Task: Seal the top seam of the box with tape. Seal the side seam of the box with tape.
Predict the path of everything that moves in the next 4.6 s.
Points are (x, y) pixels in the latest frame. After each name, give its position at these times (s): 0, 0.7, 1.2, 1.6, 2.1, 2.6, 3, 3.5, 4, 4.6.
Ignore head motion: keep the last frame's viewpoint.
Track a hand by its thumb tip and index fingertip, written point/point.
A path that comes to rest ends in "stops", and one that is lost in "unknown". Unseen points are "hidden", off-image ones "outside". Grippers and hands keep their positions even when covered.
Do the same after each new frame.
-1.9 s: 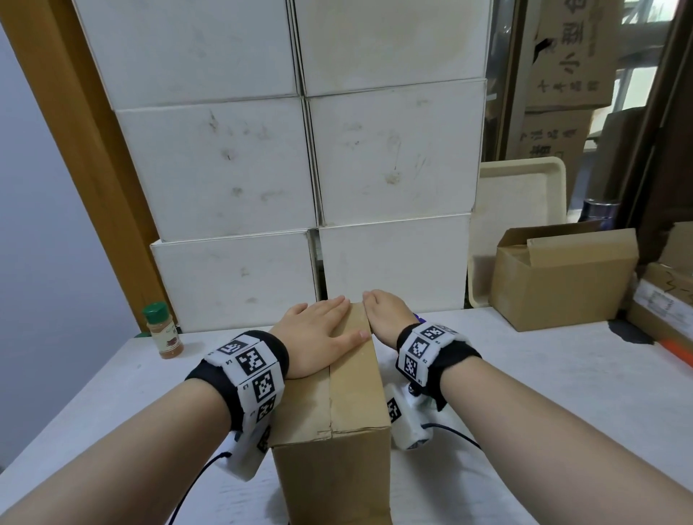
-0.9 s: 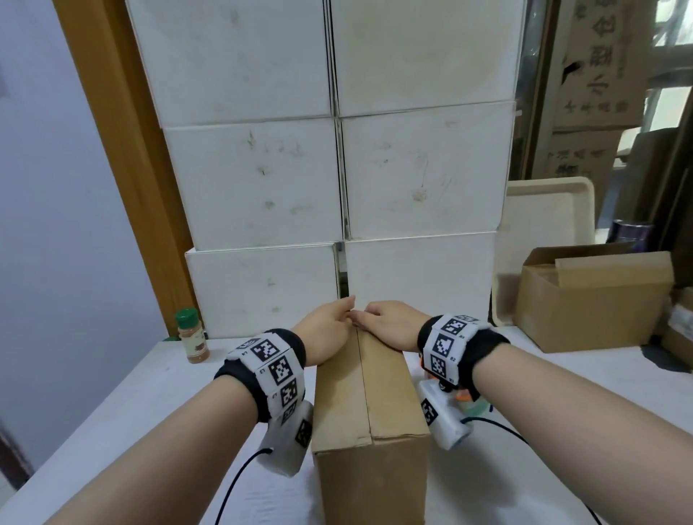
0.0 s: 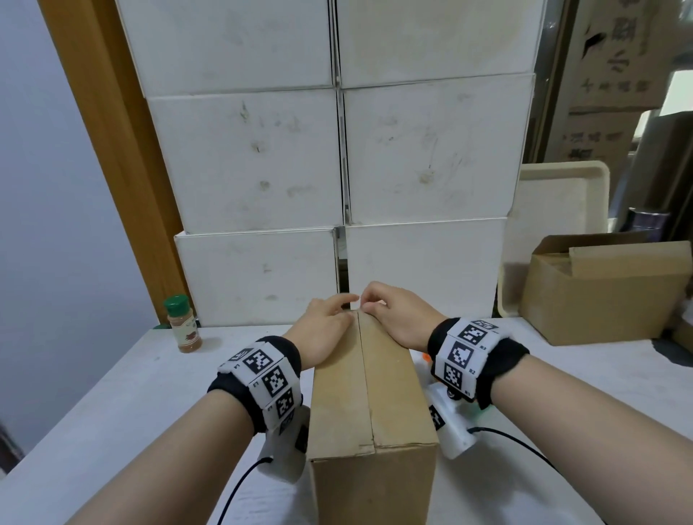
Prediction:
narrow brown cardboard box: (370, 428) (368, 428) (371, 428) (370, 427) (369, 426) (369, 425) (383, 413) (392, 390) (400, 393) (392, 374)
blue and orange tape dispenser: (435, 368) (435, 368) (435, 368) (435, 368) (435, 368) (435, 368) (435, 368) (435, 368) (489, 388) (488, 286)
left hand: (349, 309)/(362, 302) (342, 303)/(349, 315) (335, 300)/(338, 318) (331, 306)/(344, 315) (333, 309)/(352, 308) (328, 310)/(345, 332) (335, 302)/(341, 313) (316, 274)/(317, 281) (426, 406)/(423, 354) (406, 379)/(406, 341)
right hand: (367, 300)/(360, 307) (373, 298)/(382, 314) (356, 302)/(383, 324) (378, 297)/(374, 310) (385, 300)/(374, 293) (388, 297)/(380, 297) (417, 284)/(417, 299) (460, 371)/(479, 360) (495, 366)/(498, 376) (485, 281)/(465, 249)

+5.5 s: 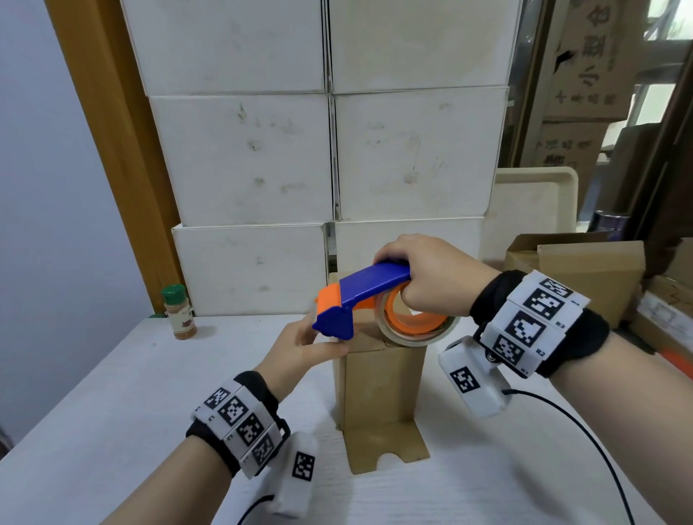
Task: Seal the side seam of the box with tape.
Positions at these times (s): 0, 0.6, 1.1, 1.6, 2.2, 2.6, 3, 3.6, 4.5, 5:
blue and orange tape dispenser: (390, 303) (388, 311) (403, 313) (392, 311) (418, 317) (425, 327) (424, 339) (411, 346) (413, 341) (412, 338)
left hand: (347, 348)/(348, 332) (319, 324)/(341, 313) (321, 330)/(342, 322) (326, 352)/(315, 354) (365, 359)/(334, 351) (373, 359)/(335, 349) (376, 359)/(341, 351) (379, 364)/(348, 367) (372, 352)/(349, 295) (366, 349)/(351, 312)
right hand: (400, 285)/(367, 267) (396, 288)/(365, 268) (412, 278)/(371, 264) (402, 276)/(365, 259) (417, 280)/(383, 263) (434, 278)/(396, 263) (445, 280)/(404, 264) (442, 280)/(401, 263) (429, 280)/(391, 268) (424, 279)/(389, 271)

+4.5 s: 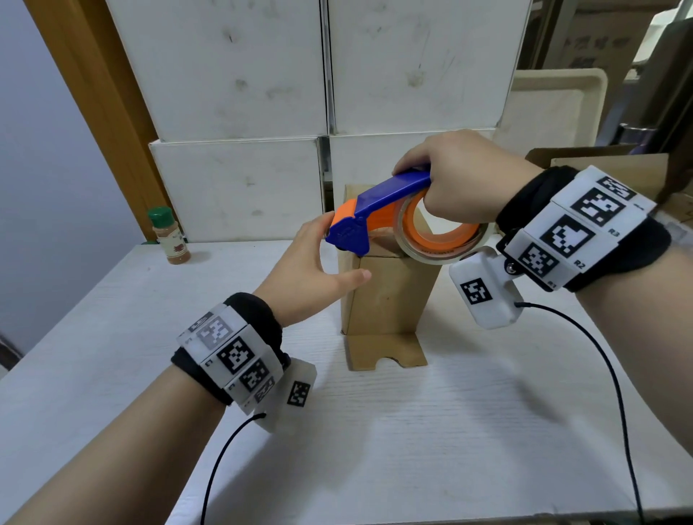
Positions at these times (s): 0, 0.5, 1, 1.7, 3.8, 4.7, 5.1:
left hand: (368, 264)/(343, 207) (362, 263)/(346, 226) (373, 264)/(363, 229) (300, 249)/(332, 205) (339, 275)/(366, 234) (367, 276)/(372, 208) (369, 279)/(368, 207)
right hand: (431, 187)/(390, 176) (426, 186)/(387, 180) (419, 185)/(386, 178) (422, 185)/(388, 176) (429, 181)/(378, 180) stops

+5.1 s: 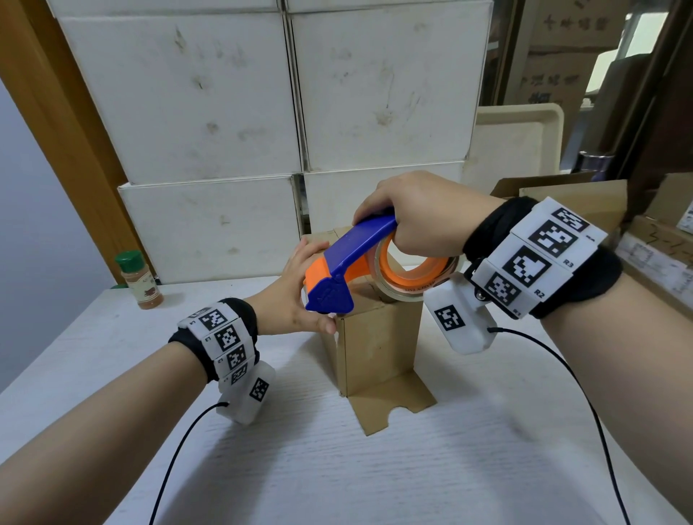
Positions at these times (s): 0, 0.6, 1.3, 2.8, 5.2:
blue and orange tape dispenser: (382, 261) (381, 261) (379, 259) (380, 256) (415, 234)
left hand: (346, 321)/(344, 245) (354, 331)/(351, 242) (351, 329)/(322, 242) (354, 310)/(337, 297) (351, 288)/(350, 264)
right hand: (395, 225)/(348, 222) (397, 222)/(348, 224) (391, 226)/(350, 225) (400, 214)/(350, 215) (440, 199)/(384, 197)

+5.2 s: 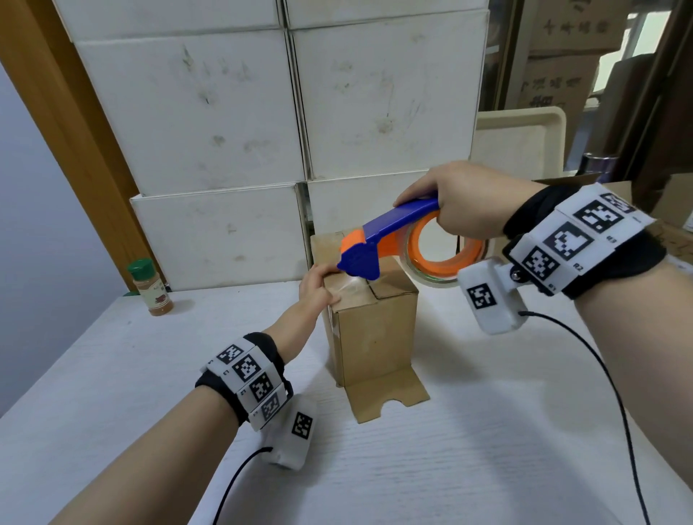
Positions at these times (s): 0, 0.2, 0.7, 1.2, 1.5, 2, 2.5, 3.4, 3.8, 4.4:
narrow brown cardboard box: (368, 318) (366, 317) (356, 312) (356, 313) (338, 316) (331, 317) (334, 316) (336, 314) (334, 314) (326, 312)
blue and orange tape dispenser: (415, 240) (412, 248) (398, 255) (400, 260) (378, 265) (372, 265) (415, 263) (414, 259) (414, 265) (405, 255)
left hand: (352, 294)/(352, 270) (332, 301)/(335, 262) (321, 298)/(324, 267) (337, 297)/(340, 253) (321, 279)/(338, 271) (307, 286)/(327, 291) (309, 291)/(319, 260) (313, 277)/(320, 269) (334, 274)/(327, 265) (332, 275)/(324, 252)
right hand: (438, 206)/(384, 205) (443, 211)/(390, 209) (427, 218)/(379, 214) (430, 228)/(384, 222) (404, 236)/(363, 222) (403, 234)/(360, 218) (446, 228)/(393, 218) (446, 226)/(396, 210) (448, 233)/(396, 214) (441, 225)/(390, 205)

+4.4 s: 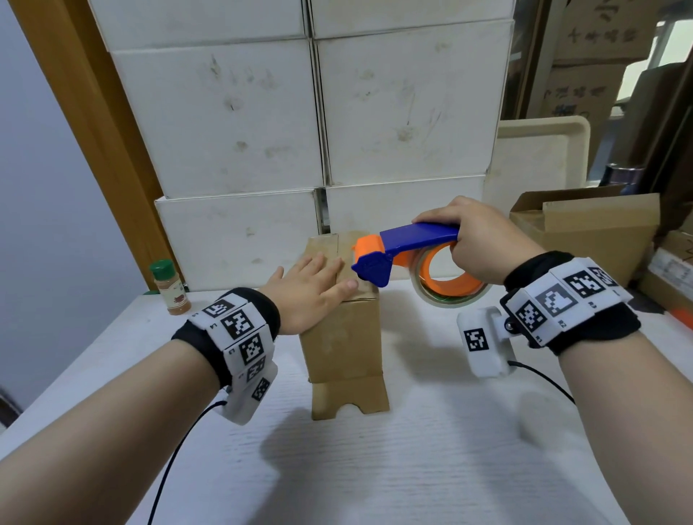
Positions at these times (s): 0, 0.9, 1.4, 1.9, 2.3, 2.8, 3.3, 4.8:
narrow brown cardboard box: (342, 318) (349, 320) (322, 315) (326, 323) (326, 322) (325, 322) (325, 323) (329, 316)
blue and orange tape dispenser: (423, 263) (432, 280) (398, 289) (408, 302) (421, 300) (431, 299) (431, 302) (443, 325)
left hand: (350, 281)/(341, 258) (353, 277)/(348, 271) (318, 272)/(328, 254) (343, 280)/(360, 261) (343, 282)/(353, 260) (350, 279)/(352, 257) (349, 271)/(355, 258) (379, 308)/(359, 273)
right hand: (461, 234)/(410, 213) (464, 262)/(423, 236) (411, 287)/(395, 256) (428, 307)/(394, 258) (444, 294)/(389, 256) (454, 287)/(397, 253) (465, 301)/(411, 262) (445, 309)/(419, 284)

